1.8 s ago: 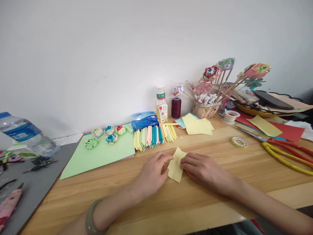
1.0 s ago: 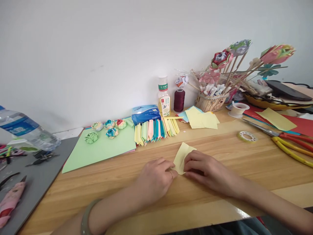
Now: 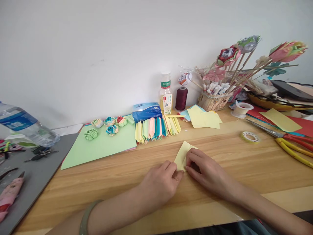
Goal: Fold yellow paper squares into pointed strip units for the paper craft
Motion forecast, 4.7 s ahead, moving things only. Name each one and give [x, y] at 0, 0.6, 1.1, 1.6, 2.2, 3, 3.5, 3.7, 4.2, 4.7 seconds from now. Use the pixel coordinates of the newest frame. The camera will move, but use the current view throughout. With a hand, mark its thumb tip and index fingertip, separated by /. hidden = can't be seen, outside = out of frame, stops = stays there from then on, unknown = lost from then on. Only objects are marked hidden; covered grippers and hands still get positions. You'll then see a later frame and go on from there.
yellow paper piece: [184, 157] [186, 157] [185, 164] [196, 179] [195, 180] stops
left hand: [179, 175]/[179, 175] [179, 175]/[177, 174] [178, 171]/[180, 167] [175, 172]/[181, 167] [177, 170]/[180, 167] [175, 169]/[182, 165] [177, 170]/[181, 167] [176, 170]/[181, 166] [175, 168]/[179, 166] [174, 169]/[180, 167]
right hand: [188, 164]/[190, 170] [196, 172]/[185, 172] [187, 183]/[183, 177] [189, 158]/[188, 162] [189, 159]/[188, 163] [192, 167]/[186, 166] [191, 168]/[183, 166] [190, 167]/[182, 166] [190, 167]/[179, 164] [191, 166]/[181, 163]

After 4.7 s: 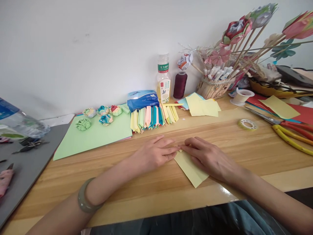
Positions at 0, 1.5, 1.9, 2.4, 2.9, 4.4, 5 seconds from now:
yellow paper piece: [191, 167] [191, 168] [192, 167] [184, 152] [182, 149] [179, 147] [183, 147]
left hand: [171, 156]/[177, 155] [166, 154]/[180, 155] [164, 153]/[179, 156] [182, 169]/[185, 165] [174, 162]/[176, 161] [178, 166]/[178, 166] [176, 161]/[170, 162]
right hand: [188, 153]/[178, 151] [194, 159]/[184, 155] [225, 176]/[200, 163] [194, 172]/[184, 157] [192, 164]/[187, 167] [185, 153]/[186, 158] [199, 162]/[185, 162]

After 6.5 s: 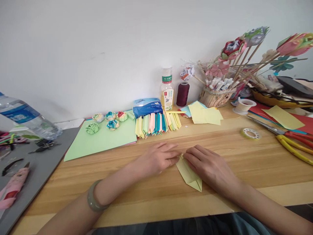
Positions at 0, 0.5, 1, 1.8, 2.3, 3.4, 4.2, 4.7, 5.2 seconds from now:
yellow paper piece: [189, 173] [188, 173] [189, 172] [187, 163] [187, 163] [186, 160] [187, 160] stops
left hand: [173, 161]/[181, 160] [169, 159]/[180, 160] [166, 159]/[178, 160] [178, 167]/[174, 167] [180, 169]/[176, 169] [176, 163]/[177, 167] [174, 162]/[174, 165] [180, 166]/[187, 167] [174, 171]/[178, 170]
right hand: [188, 159]/[186, 161] [189, 161]/[185, 162] [206, 162]/[198, 167] [204, 173]/[198, 172] [203, 167]/[201, 172] [200, 161]/[201, 167] [202, 161]/[201, 165] [207, 173]/[197, 169] [212, 176]/[199, 169]

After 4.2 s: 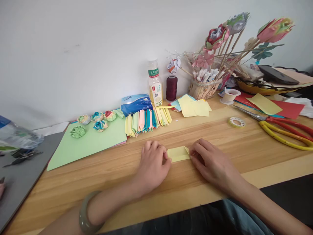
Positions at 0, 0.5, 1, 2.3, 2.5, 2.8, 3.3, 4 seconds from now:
yellow paper piece: [179, 154] [180, 153] [179, 155] [184, 156] stops
left hand: [165, 157]/[166, 160] [171, 160]/[178, 161] [164, 166]/[170, 165] [175, 154]/[178, 157] [174, 153]/[175, 157] [180, 164]/[175, 161] [181, 165]/[176, 167] [176, 162]/[178, 167]
right hand: [193, 153]/[192, 157] [198, 164]/[188, 161] [202, 167]/[190, 162] [198, 155]/[187, 153] [198, 155]/[188, 152] [197, 152]/[191, 155] [197, 154]/[190, 154] [196, 153]/[195, 155]

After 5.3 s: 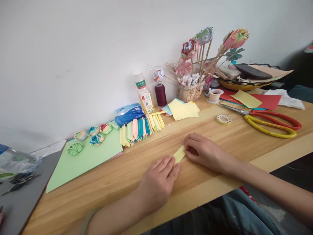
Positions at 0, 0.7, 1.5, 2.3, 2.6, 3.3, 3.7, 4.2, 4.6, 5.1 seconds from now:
yellow paper piece: [179, 155] [176, 158] [176, 158] [177, 156] [177, 156] [179, 158] [180, 158] [180, 159] [180, 160] [178, 161]
left hand: [169, 174]/[179, 165] [170, 177]/[176, 166] [172, 176]/[175, 166] [169, 174]/[177, 166] [170, 174]/[176, 167] [169, 177]/[180, 170] [173, 180]/[182, 172] [174, 181]/[182, 173] [173, 182]/[182, 172] [173, 192]/[178, 176]
right hand: [188, 148]/[187, 153] [189, 180]/[174, 159] [189, 178]/[175, 158] [193, 174]/[181, 149] [192, 178]/[181, 158] [192, 175]/[182, 156] [192, 176]/[180, 156] [192, 168]/[179, 150] [191, 166]/[177, 149] [189, 194]/[171, 162]

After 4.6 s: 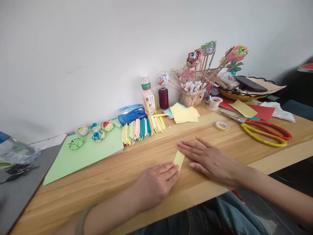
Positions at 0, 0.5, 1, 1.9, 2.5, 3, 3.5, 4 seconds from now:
yellow paper piece: [179, 160] [177, 161] [179, 160] [178, 154] [175, 153] [174, 154] [178, 151] [170, 147]
left hand: [171, 180]/[180, 172] [171, 189]/[177, 176] [164, 181]/[173, 175] [174, 161]/[174, 165] [169, 153]/[168, 159] [166, 153]/[165, 157] [163, 155]/[178, 152] [165, 148]/[168, 150]
right hand: [189, 167]/[177, 150] [186, 193]/[171, 161] [196, 213]/[170, 168] [186, 156]/[183, 157] [181, 148]/[183, 152] [179, 148]/[182, 151] [185, 141]/[188, 144] [175, 146]/[176, 149]

